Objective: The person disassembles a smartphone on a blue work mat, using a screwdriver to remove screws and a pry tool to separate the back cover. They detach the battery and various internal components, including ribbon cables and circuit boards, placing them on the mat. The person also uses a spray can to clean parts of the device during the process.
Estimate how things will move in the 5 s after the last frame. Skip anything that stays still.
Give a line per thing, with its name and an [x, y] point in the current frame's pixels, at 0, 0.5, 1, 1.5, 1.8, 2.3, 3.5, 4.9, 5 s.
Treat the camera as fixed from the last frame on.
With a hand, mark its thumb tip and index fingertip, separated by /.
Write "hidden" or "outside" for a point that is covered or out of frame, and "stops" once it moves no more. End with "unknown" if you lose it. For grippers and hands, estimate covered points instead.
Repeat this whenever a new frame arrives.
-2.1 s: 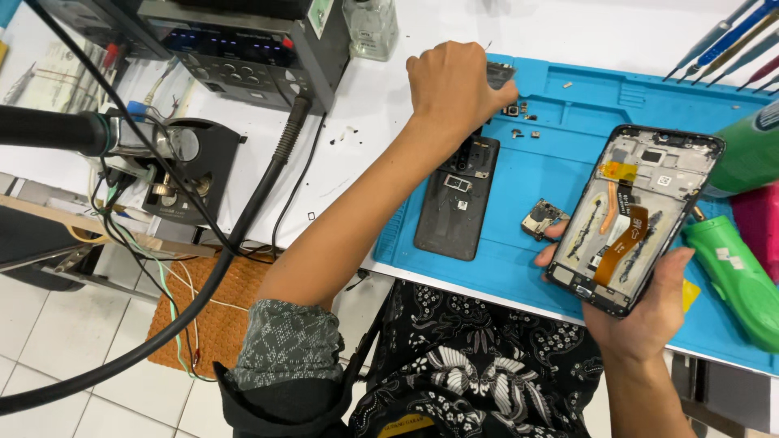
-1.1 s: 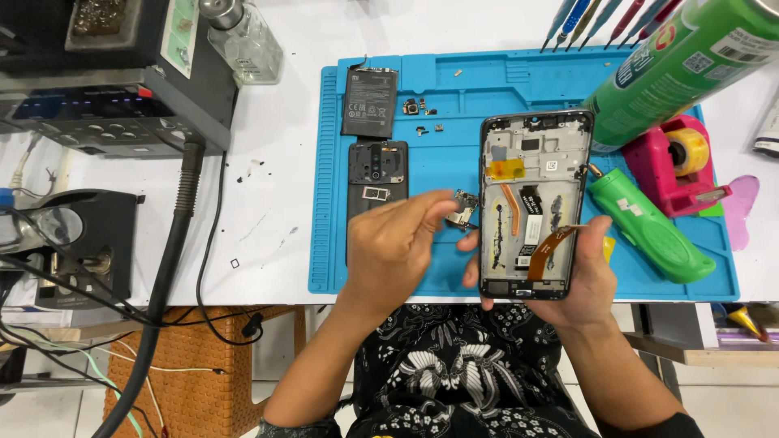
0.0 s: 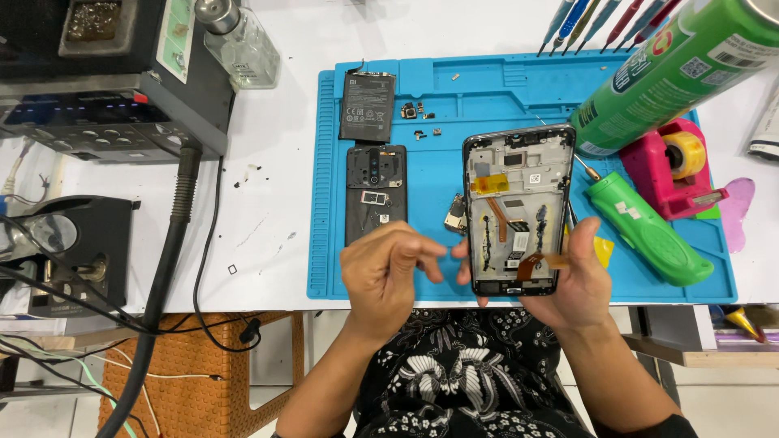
opened phone frame with orange ribbon cable: [517, 211] [506, 223] [477, 230] [479, 248] [477, 253] [473, 252] [433, 211] [441, 265] [442, 266]
silver precision screwdriver: hidden hidden [547, 181] [547, 181] [547, 181] [547, 181] [547, 181] [535, 187] [530, 186]
left hand: [419, 249]/[440, 249] [444, 237]/[498, 224] [426, 189]/[517, 185] [431, 201]/[517, 210] [433, 202]/[515, 211] [432, 201]/[510, 216] [334, 227]/[406, 162] [395, 211]/[471, 204] [397, 212]/[473, 205]
right hand: [592, 228]/[478, 216] [594, 231]/[478, 238] [584, 239]/[521, 248] [538, 231]/[530, 214] [533, 228]/[521, 227] [533, 229]/[526, 237] [524, 232]/[509, 225] [533, 211]/[558, 214] [536, 208]/[552, 216]

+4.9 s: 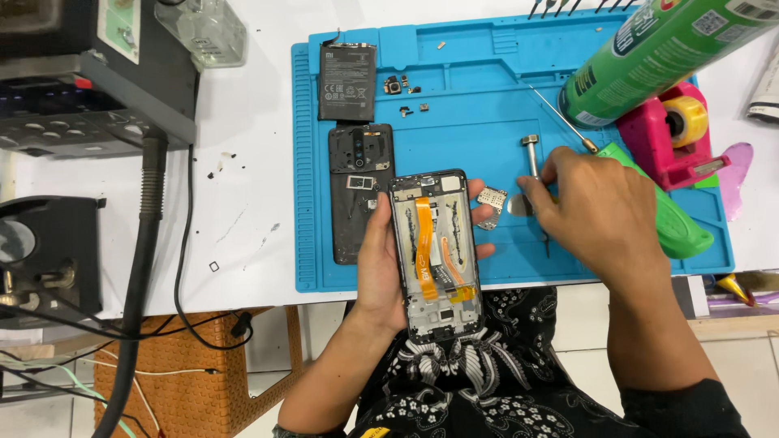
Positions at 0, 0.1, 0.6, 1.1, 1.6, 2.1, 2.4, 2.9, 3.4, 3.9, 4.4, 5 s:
opened phone frame with orange ribbon cable: [437, 255] [438, 256] [436, 262] [440, 269] [441, 270] [443, 270] [443, 271] stops
silver precision screwdriver: [533, 165] [527, 165] [623, 172] [510, 232] [502, 230] [503, 232] [513, 231] [512, 240] [506, 244] [493, 243] [503, 240] [507, 241]
left hand: [386, 200]/[466, 188] [387, 201]/[469, 190] [391, 208]/[453, 181] [407, 214]/[466, 190] [411, 215]/[468, 191] [415, 216]/[470, 193] stops
right hand: [530, 191]/[557, 193] [534, 188]/[550, 195] [610, 165]/[590, 163] [522, 239]/[518, 223] [510, 231]/[513, 222] [517, 237]/[515, 230] [531, 240]/[522, 231] [501, 260]/[532, 227] [506, 256]/[509, 234] [502, 268]/[486, 233] [506, 279]/[498, 231] [518, 261]/[495, 227]

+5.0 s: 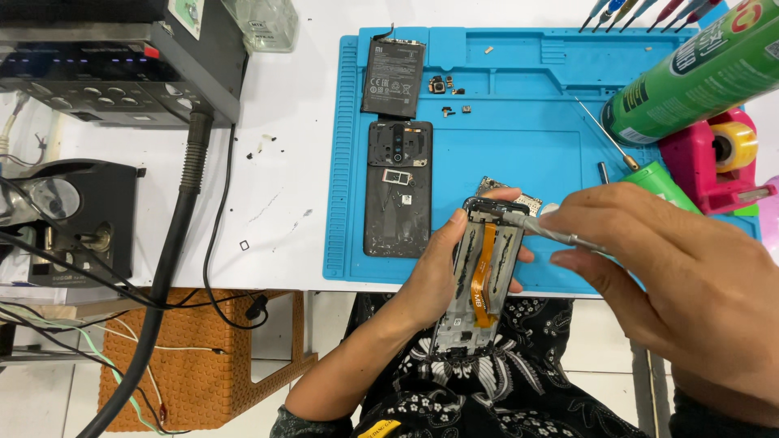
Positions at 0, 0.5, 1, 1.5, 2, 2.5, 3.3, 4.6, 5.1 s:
opened phone frame with orange ribbon cable: [480, 276] [479, 276] [478, 275] [477, 275] [465, 272] [376, 266] [388, 269] [433, 269] [435, 273]
silver precision screwdriver: [572, 240] [556, 232] [574, 236] [557, 227] [579, 219] [488, 218] [474, 221] [511, 220] [526, 226]
left hand: [465, 214]/[519, 200] [465, 214]/[519, 201] [464, 214]/[517, 200] [462, 211]/[515, 197] [431, 210]/[487, 190] [345, 206]/[424, 212] [356, 209]/[436, 211] [411, 210]/[480, 228] [410, 215]/[477, 229]
right hand: [572, 264]/[550, 227] [574, 263]/[557, 236] [562, 279]/[556, 228] [572, 252]/[552, 227] [596, 238]/[570, 212] [485, 235]/[476, 214] [494, 241]/[485, 233] [537, 245]/[521, 234] [541, 244]/[520, 230]

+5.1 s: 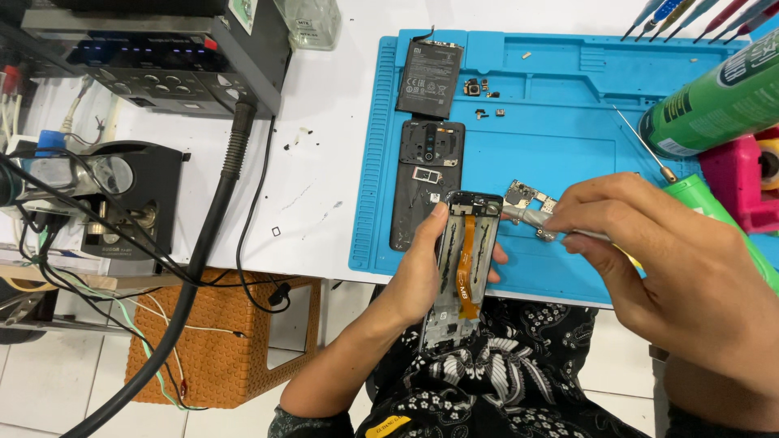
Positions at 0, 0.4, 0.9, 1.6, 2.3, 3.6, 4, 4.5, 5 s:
opened phone frame with orange ribbon cable: [461, 270] [462, 270] [463, 272] [454, 269] [438, 265] [457, 268] [464, 273] stops
silver precision screwdriver: [560, 226] [572, 231] [574, 229] [558, 203] [541, 210] [564, 225] [575, 232] [572, 228] [562, 227]
left hand: [440, 211]/[505, 230] [442, 212]/[504, 239] [442, 214]/[503, 245] [419, 215]/[474, 188] [401, 216]/[476, 204] [428, 217]/[490, 197] [440, 221]/[500, 204] [432, 217]/[496, 200] [434, 219]/[498, 202]
right hand: [574, 245]/[553, 230] [571, 259]/[558, 229] [573, 262]/[565, 227] [567, 217]/[561, 202] [548, 226]/[538, 214] [572, 237]/[565, 223] [571, 251]/[560, 238] [574, 247]/[561, 229] [583, 249]/[569, 229]

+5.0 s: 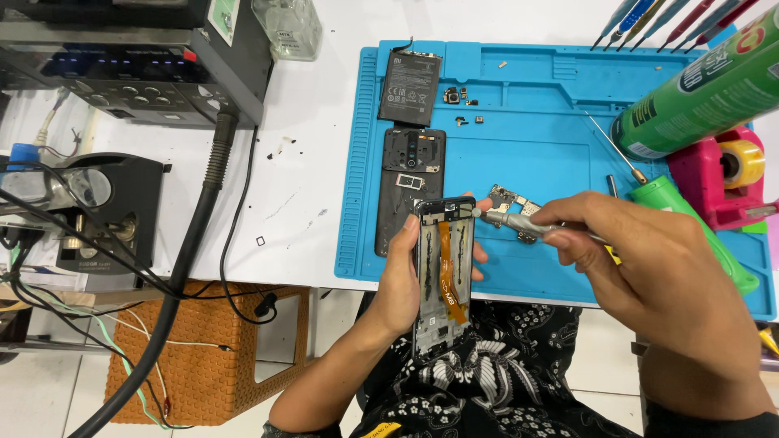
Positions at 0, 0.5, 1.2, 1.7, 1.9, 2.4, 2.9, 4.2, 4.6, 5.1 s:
silver precision screwdriver: [538, 227] [545, 226] [529, 211] [535, 213] [530, 227] [517, 229] [529, 236] stops
left hand: [415, 223]/[478, 205] [411, 221]/[476, 204] [397, 227]/[455, 198] [391, 231]/[455, 206] [392, 230]/[441, 193] [392, 229]/[456, 199] [405, 235]/[461, 202] stops
right hand: [558, 248]/[544, 229] [546, 256]/[538, 220] [529, 219]/[523, 205] [543, 221]/[539, 213] [540, 235]/[537, 231] [526, 238]/[520, 236] [542, 247]/[528, 233] [556, 261]/[522, 242] [551, 275]/[525, 237] [539, 279]/[522, 240]

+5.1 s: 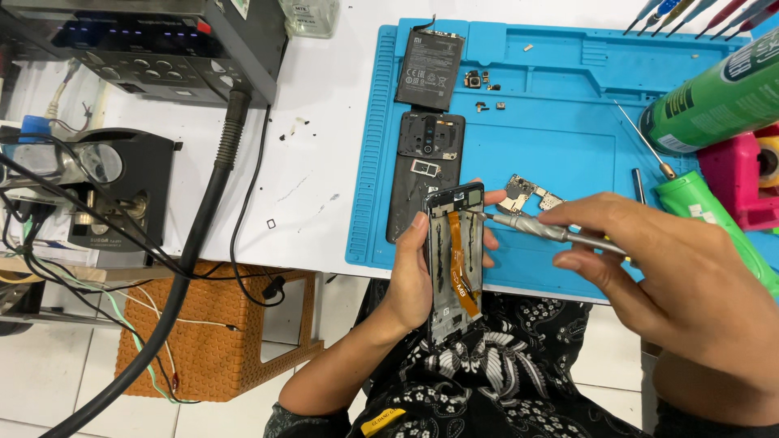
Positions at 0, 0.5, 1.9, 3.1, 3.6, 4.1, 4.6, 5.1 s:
silver precision screwdriver: [555, 231] [558, 197] [591, 211] [567, 222] [555, 215] [554, 212] [568, 216] [584, 216]
left hand: [424, 219]/[487, 191] [410, 219]/[456, 178] [426, 219]/[497, 194] [436, 211]/[506, 204] [435, 211]/[506, 203] [435, 211]/[505, 202] [433, 212]/[504, 213] [431, 207]/[509, 206]
right hand: [562, 272]/[547, 232] [570, 218]/[562, 204] [612, 208]/[594, 201] [582, 252]/[573, 220] [595, 243]/[570, 224] [590, 240]/[564, 221] [588, 244]/[574, 220] [589, 238]/[579, 215]

